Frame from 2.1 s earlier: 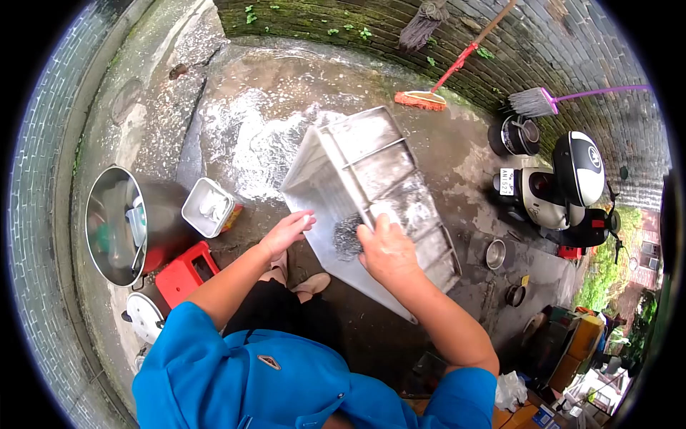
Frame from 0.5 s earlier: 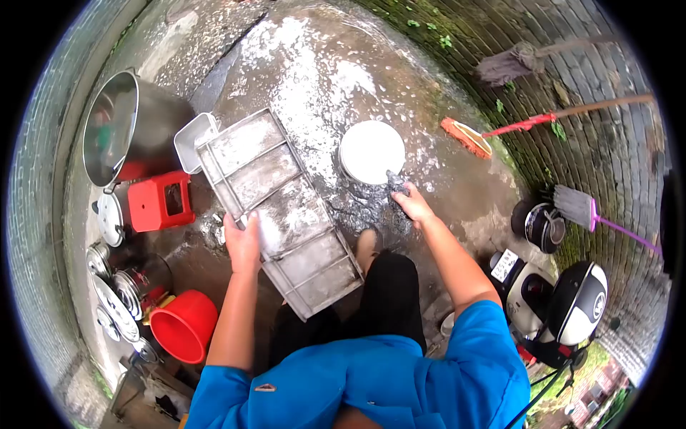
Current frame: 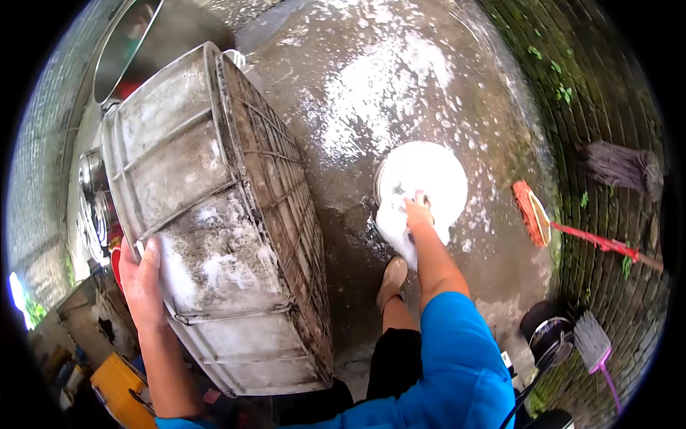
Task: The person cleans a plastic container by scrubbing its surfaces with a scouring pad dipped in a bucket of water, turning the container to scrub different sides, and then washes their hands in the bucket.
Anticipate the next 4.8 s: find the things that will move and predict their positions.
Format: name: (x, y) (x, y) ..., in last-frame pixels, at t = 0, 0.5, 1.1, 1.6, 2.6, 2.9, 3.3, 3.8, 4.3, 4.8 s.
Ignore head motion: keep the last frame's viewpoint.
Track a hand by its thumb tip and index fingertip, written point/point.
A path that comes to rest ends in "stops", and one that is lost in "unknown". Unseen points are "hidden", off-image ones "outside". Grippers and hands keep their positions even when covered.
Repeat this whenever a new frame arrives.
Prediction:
white ribbed plastic container: (220, 225) (218, 248) (217, 246) (232, 252) (243, 247) (245, 247) (253, 255) (251, 252) (253, 249) (248, 273)
steel wool scouring pad: (414, 199) (332, 267) (267, 181) (293, 185) (304, 174) (255, 257) (320, 247) (235, 277) (230, 221) (461, 210)
left hand: (150, 239)/(146, 219) (156, 217)/(165, 214) (193, 199)/(212, 205) (195, 207)/(212, 212) (191, 200)/(213, 204) (195, 200)/(213, 203) (192, 205)/(208, 209) (187, 202)/(206, 203) (197, 203)/(214, 203) (157, 268)/(177, 253)
right hand: (406, 216)/(403, 204) (345, 263)/(336, 243) (266, 192)/(286, 186) (278, 188)/(300, 180) (302, 181)/(310, 175) (270, 256)/(268, 244) (337, 252)/(333, 247) (256, 300)/(256, 294) (238, 240)/(245, 236) (463, 196)/(460, 196)

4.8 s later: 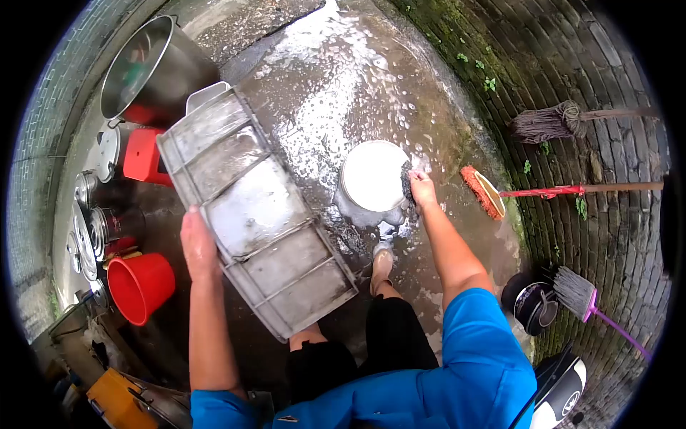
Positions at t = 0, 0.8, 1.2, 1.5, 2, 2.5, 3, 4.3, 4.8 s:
white ribbed plastic container: (257, 212) (278, 195) (265, 197) (261, 194) (266, 192) (266, 195) (269, 196) (248, 200) (249, 202)
steel wool scouring pad: (408, 182) (360, 164) (275, 113) (264, 123) (293, 108) (250, 131) (272, 129) (223, 84) (206, 93)
left hand: (193, 206)/(206, 202) (239, 189)/(196, 168) (265, 178)/(240, 145) (272, 175)/(243, 144) (273, 178)/(243, 148) (269, 183)/(240, 154) (265, 181)/(239, 150) (266, 192)/(238, 156) (263, 192)/(235, 155)
right hand: (407, 170)/(406, 173) (363, 161)/(354, 153) (271, 129)/(275, 119) (261, 134)/(268, 126) (289, 121)/(298, 113) (263, 133)/(253, 132) (281, 129)/(274, 129) (216, 86)/(228, 77) (206, 96)/(213, 91)

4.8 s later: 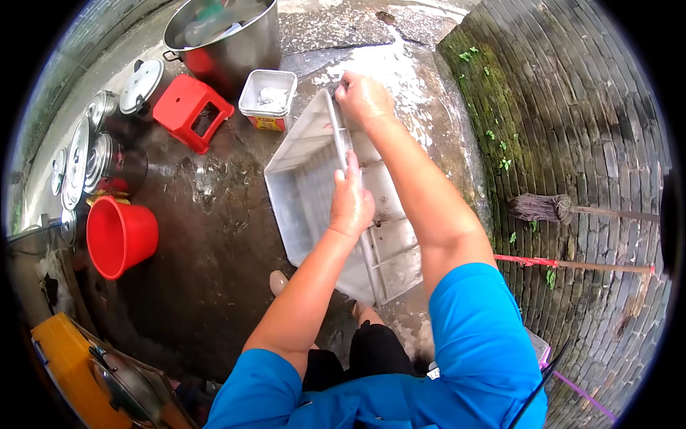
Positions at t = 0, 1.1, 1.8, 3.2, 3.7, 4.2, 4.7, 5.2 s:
white ribbed plastic container: (342, 198) (352, 198) (370, 195) (379, 199) (384, 199) (373, 203) (369, 200) (365, 198)
steel wool scouring pad: (343, 88) (365, 121) (369, 146) (395, 225) (411, 176) (396, 200) (418, 220) (420, 214)
left hand: (359, 195)/(346, 154) (360, 196)/(345, 154) (370, 195)/(357, 156) (349, 195)/(345, 151) (374, 186)/(382, 159) (369, 186)/(382, 163) (378, 190)/(385, 160) (371, 192)/(379, 162)
right hand: (344, 91)/(348, 90) (374, 126)/(371, 124) (375, 151)/(375, 146) (392, 212)/(388, 209) (409, 177)/(411, 171) (402, 204)/(402, 198) (416, 230)/(418, 228) (420, 224)/(421, 219)

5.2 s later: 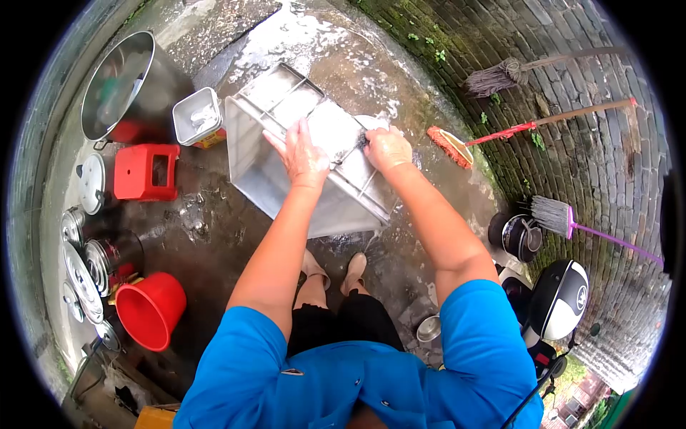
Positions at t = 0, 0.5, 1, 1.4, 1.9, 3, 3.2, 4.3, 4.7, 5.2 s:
white ribbed plastic container: (308, 153) (314, 152) (319, 153) (316, 154) (321, 159) (316, 153) (315, 156) (331, 152) (320, 157) (322, 153)
steel wool scouring pad: (364, 139) (366, 139) (369, 155) (376, 171) (387, 153) (376, 182) (376, 164) (411, 146) (380, 181) (373, 175)
left hand: (310, 146)/(301, 118) (338, 150)/(330, 123) (368, 215)/(352, 178) (367, 214)/(351, 182) (373, 210)/(356, 181) (369, 211)/(351, 183) (359, 222)/(341, 193) (347, 195)/(347, 190) (351, 181)/(346, 182) (358, 169)/(353, 168)
right hand: (368, 147)/(368, 143) (368, 145)/(368, 138) (379, 160)/(378, 153) (379, 180)/(379, 175) (385, 170)/(383, 164) (381, 194)/(378, 186) (383, 169)/(384, 163) (408, 147)/(398, 139) (386, 186)/(379, 178) (382, 188)/(377, 179)

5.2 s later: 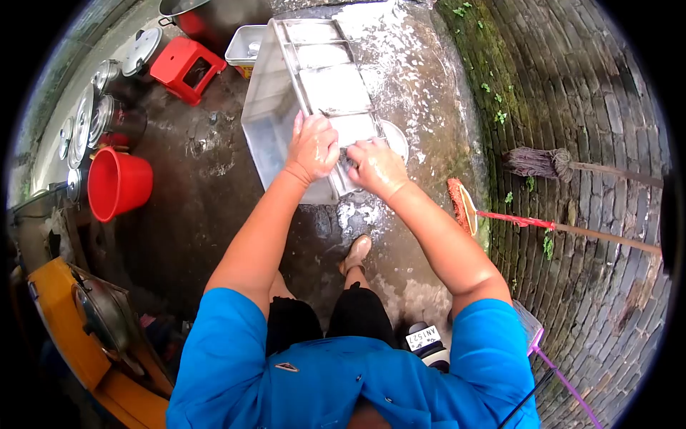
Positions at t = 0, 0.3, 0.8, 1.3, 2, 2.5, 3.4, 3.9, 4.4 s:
white ribbed plastic container: (311, 110) (319, 108) (304, 104) (295, 107) (290, 111) (294, 126) (278, 117) (293, 122) (317, 142)
steel wool scouring pad: (349, 162) (353, 163) (320, 150) (324, 175) (337, 116) (293, 77) (284, 45) (289, 46) (375, 55)
left hand: (336, 145)/(332, 142) (329, 137)/(338, 117) (298, 136)/(310, 127) (290, 133)/(295, 135) (282, 145)/(285, 149) (263, 159)/(269, 159) (277, 129)/(252, 116) (281, 117)/(268, 113) (305, 42)/(305, 51)
right hand: (351, 179)/(351, 167) (353, 176)/(353, 163) (323, 168)/(321, 158) (330, 191)/(334, 181) (339, 125)/(344, 117) (303, 88)/(300, 79) (292, 45)/(284, 46) (293, 55)/(291, 49) (380, 61)/(381, 53)

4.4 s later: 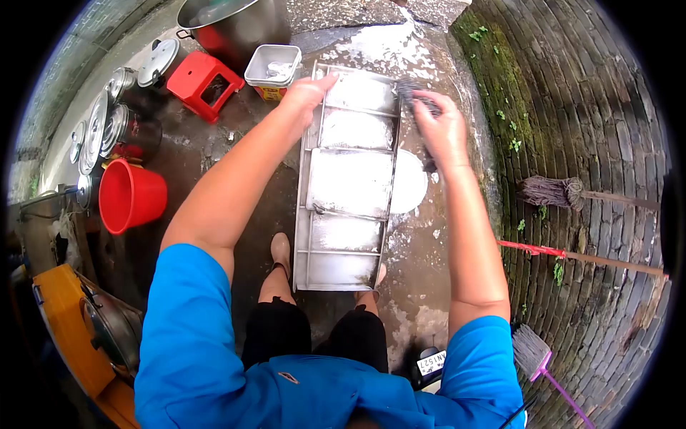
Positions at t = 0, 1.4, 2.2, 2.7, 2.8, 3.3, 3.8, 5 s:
white ribbed plastic container: (347, 180) (311, 184) (309, 187) (307, 186) (307, 186) (309, 183) (309, 182) (308, 159)
steel wool scouring pad: (412, 95) hidden (287, 169) (286, 166) (294, 176) (316, 229) (307, 225) (330, 188)
left hand: (338, 74)/(337, 83) (286, 217)/(275, 199) (279, 178)/(287, 175) (277, 175)/(285, 172) (284, 177)/(286, 169) (289, 175)/(288, 173) (288, 175)/(290, 175) (304, 185)/(302, 172)
right hand: (417, 103)/(417, 94) (384, 187)/(383, 187) (291, 177)/(288, 167) (291, 170)/(289, 162) (300, 184)/(296, 176) (322, 232)/(319, 226) (316, 230)/(313, 226) (330, 196)/(336, 192)

